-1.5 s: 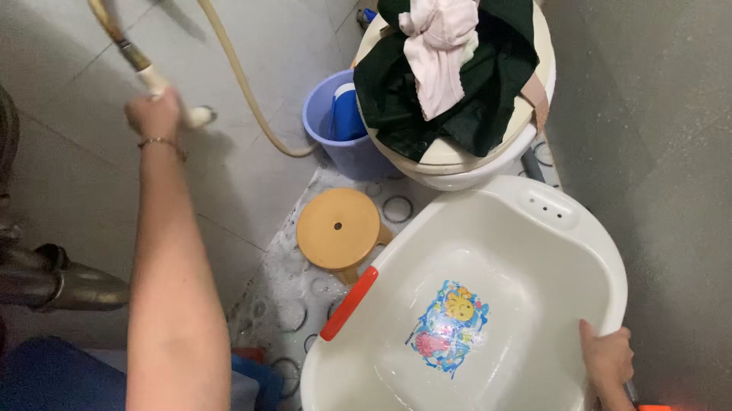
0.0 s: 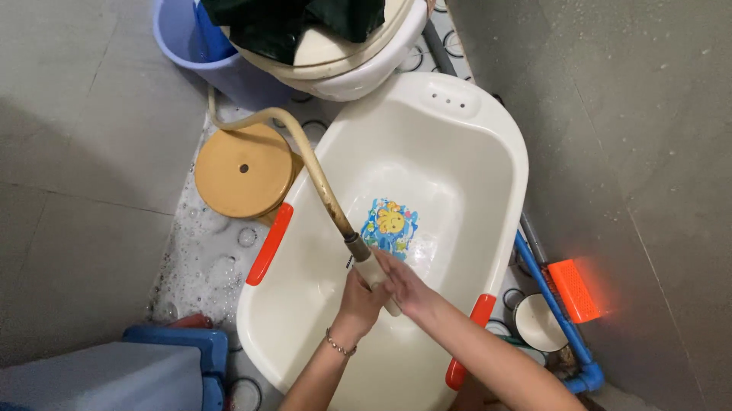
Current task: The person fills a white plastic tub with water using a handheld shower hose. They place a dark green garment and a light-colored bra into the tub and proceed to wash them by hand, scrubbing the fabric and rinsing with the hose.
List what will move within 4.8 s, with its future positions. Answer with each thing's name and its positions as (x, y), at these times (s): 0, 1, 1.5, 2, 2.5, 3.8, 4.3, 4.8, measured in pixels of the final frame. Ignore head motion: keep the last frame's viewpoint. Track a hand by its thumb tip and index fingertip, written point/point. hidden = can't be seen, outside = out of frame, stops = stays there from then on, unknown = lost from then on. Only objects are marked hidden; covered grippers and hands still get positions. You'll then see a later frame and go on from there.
white handheld sprayer with hose: (375, 277) (368, 243) (338, 266) (344, 280) (346, 350) (365, 392) (404, 355) (442, 299)
left hand: (388, 283)/(385, 272) (373, 233)/(350, 237) (349, 254)/(340, 209) (372, 235)/(389, 228) (389, 290)/(393, 293) (382, 395)/(393, 357) (388, 370)/(397, 370) (409, 359)/(412, 345)
right hand: (380, 272)/(368, 267) (375, 210)/(358, 210) (345, 285)/(336, 266) (341, 299)/(334, 276) (336, 364)/(329, 339) (361, 408)/(355, 402) (396, 370)/(393, 356) (431, 314)/(427, 287)

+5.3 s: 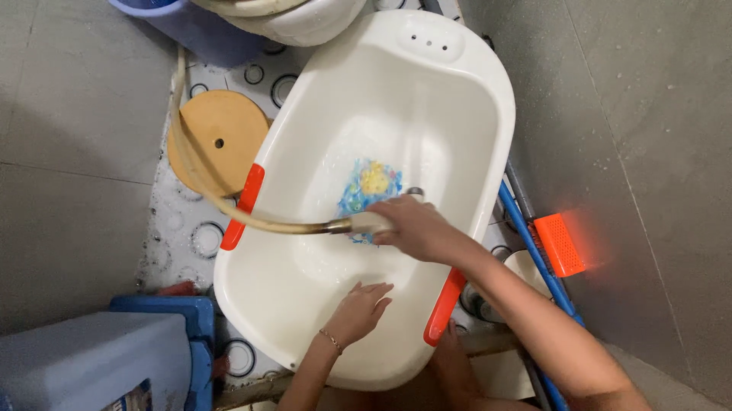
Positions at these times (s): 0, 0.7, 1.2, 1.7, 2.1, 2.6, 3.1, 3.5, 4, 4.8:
white handheld sprayer with hose: (380, 220) (305, 282) (320, 283) (334, 283) (315, 299) (302, 304) (303, 302) (302, 300) (298, 297) (292, 302)
white plastic tub with red handles: (368, 200) (368, 200) (368, 200) (368, 200) (376, 200) (454, 165) (471, 133) (467, 123) (458, 151) (375, 215)
left hand: (387, 301)/(392, 287) (292, 279)/(284, 272) (328, 283)/(309, 265) (341, 304)/(334, 263) (318, 317)/(309, 285) (307, 324)/(296, 291) (306, 325)/(298, 290) (307, 324)/(299, 291) (302, 321)/(296, 289) (266, 312)/(277, 293)
right hand: (372, 239)/(363, 211) (295, 307)/(292, 287) (310, 310)/(303, 288) (459, 194)/(502, 173) (480, 174)/(488, 169) (540, 145)/(573, 155) (539, 169)/(602, 174) (499, 197)/(551, 213) (578, 158)/(600, 154) (487, 122)/(491, 131)

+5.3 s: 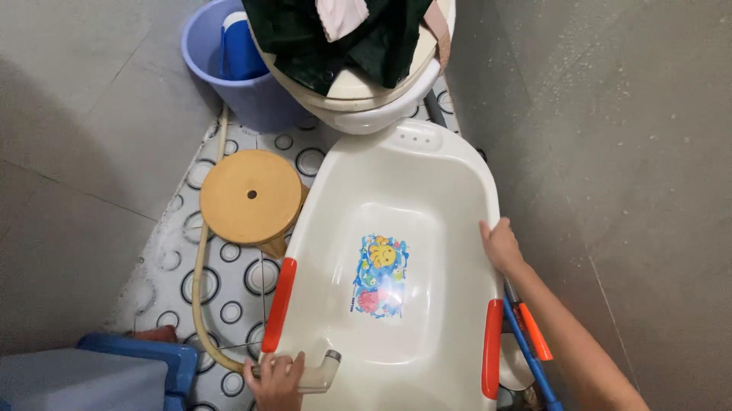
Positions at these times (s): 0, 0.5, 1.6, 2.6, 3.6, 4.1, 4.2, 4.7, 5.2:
white handheld sprayer with hose: (316, 377) (319, 378) (321, 377) (323, 379) (344, 332) (379, 351) (376, 357) (323, 336) (454, 366)
dark green garment: (389, 40) (382, 42) (386, 297) (416, 292) stops
dark green garment: (295, 46) (295, 46) (295, 46) (397, 118) (389, 245) stops
small pale pink garment: (341, 16) outside (411, 331) (427, 339) stops
beige bra with dark straps: (438, 32) hidden (392, 241) (400, 242) stops
small white cloth: hidden hidden outside (390, 155) (354, 306) stops
orange scrub brush: (534, 331) (534, 331) (534, 331) (534, 331) (534, 331) (534, 331) (534, 331) (534, 331) (521, 316)
left hand: (293, 362)/(301, 353) (296, 357)/(306, 356) (302, 356)/(306, 363) (301, 357)/(307, 361) (342, 348)/(335, 323) (378, 365)/(371, 342) (375, 371)/(368, 348) (323, 355)/(313, 327) (451, 382)/(446, 350)
right hand: (482, 222)/(495, 230) outside (414, 323)/(406, 286) (405, 209)/(419, 178) (382, 312)/(377, 305) (371, 294)/(359, 311) (361, 307)/(353, 313) (466, 303)/(463, 294) (546, 330)/(548, 324)

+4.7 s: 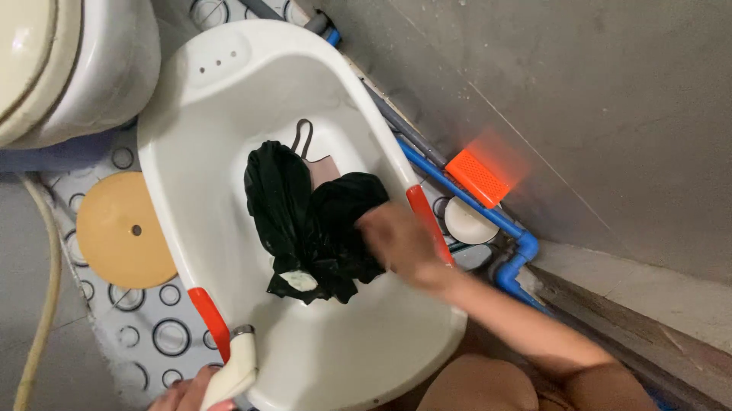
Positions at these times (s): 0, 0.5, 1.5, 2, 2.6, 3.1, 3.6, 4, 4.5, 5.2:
white handheld sprayer with hose: (232, 374) (359, 333) (421, 281) (425, 277) (427, 273) (426, 276) (422, 285) (418, 312) (348, 376) (333, 375)
dark green garment: (347, 217) (347, 217) (347, 217) (347, 217) (347, 217) (347, 217) (347, 217) (347, 217) (347, 217) (354, 239)
orange scrub brush: (477, 178) (459, 178) (438, 164) (436, 164) (437, 166) (454, 164) (470, 176) (469, 245) (463, 222) (463, 222)
left hand: (235, 399)/(221, 370) (361, 354)/(345, 321) (421, 298)/(410, 266) (425, 294)/(415, 260) (425, 291)/(416, 258) (423, 295)/(412, 262) (419, 303)/(409, 270) (412, 333)/(404, 299) (348, 393)/(334, 366) (337, 389)/(316, 382)
right hand: (370, 230)/(363, 221) (476, 190)/(474, 184) (462, 147)/(428, 147) (458, 152)/(425, 150) (460, 149)/(425, 150) (468, 150)/(440, 150) (469, 182)/(477, 175) (478, 232)/(461, 243) (471, 247)/(466, 243) (327, 246)/(323, 209)

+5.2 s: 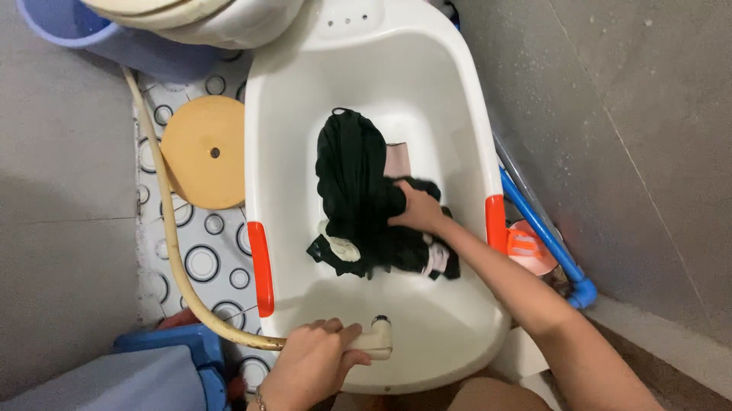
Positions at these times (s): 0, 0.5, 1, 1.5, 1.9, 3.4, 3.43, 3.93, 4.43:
white handheld sprayer with hose: (369, 342) (353, 346) (354, 341) (352, 338) (351, 340) (366, 319) stops
dark green garment: (409, 226) (393, 191) (384, 131) (389, 166) stops
dark green garment: (350, 177) (326, 205) (282, 195) stops
beige bra with dark straps: (397, 160) (397, 160) (397, 160) (378, 217) (382, 212) (369, 243) stops
left hand: (370, 357)/(351, 343) (352, 360)/(338, 343) (355, 353)/(332, 347) (353, 350)/(330, 346) (352, 352)/(328, 348) (368, 334)/(345, 326) (368, 334)/(345, 325) (369, 335)/(351, 322) (370, 338)/(352, 322)
right hand: (386, 223)/(392, 187) (366, 194)/(391, 156) (369, 159)/(381, 117) (378, 241)/(387, 190) (391, 189)/(391, 190) (386, 253)/(389, 252) (385, 252)/(386, 247) (369, 278)/(369, 237) (378, 268)/(379, 233)

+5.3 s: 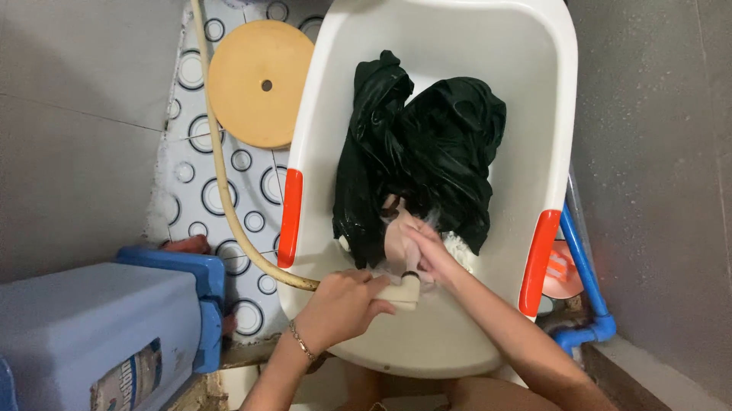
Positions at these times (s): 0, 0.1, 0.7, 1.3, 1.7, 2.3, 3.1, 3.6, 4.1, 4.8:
right hand: (404, 225)/(402, 222) (402, 224)/(396, 235) (406, 218)/(387, 242) (404, 217)/(386, 236) (398, 217)/(388, 233) (404, 221)/(382, 220) (403, 223)/(395, 245) (402, 219)/(392, 239) (401, 219)/(389, 237) (401, 216)/(387, 233)

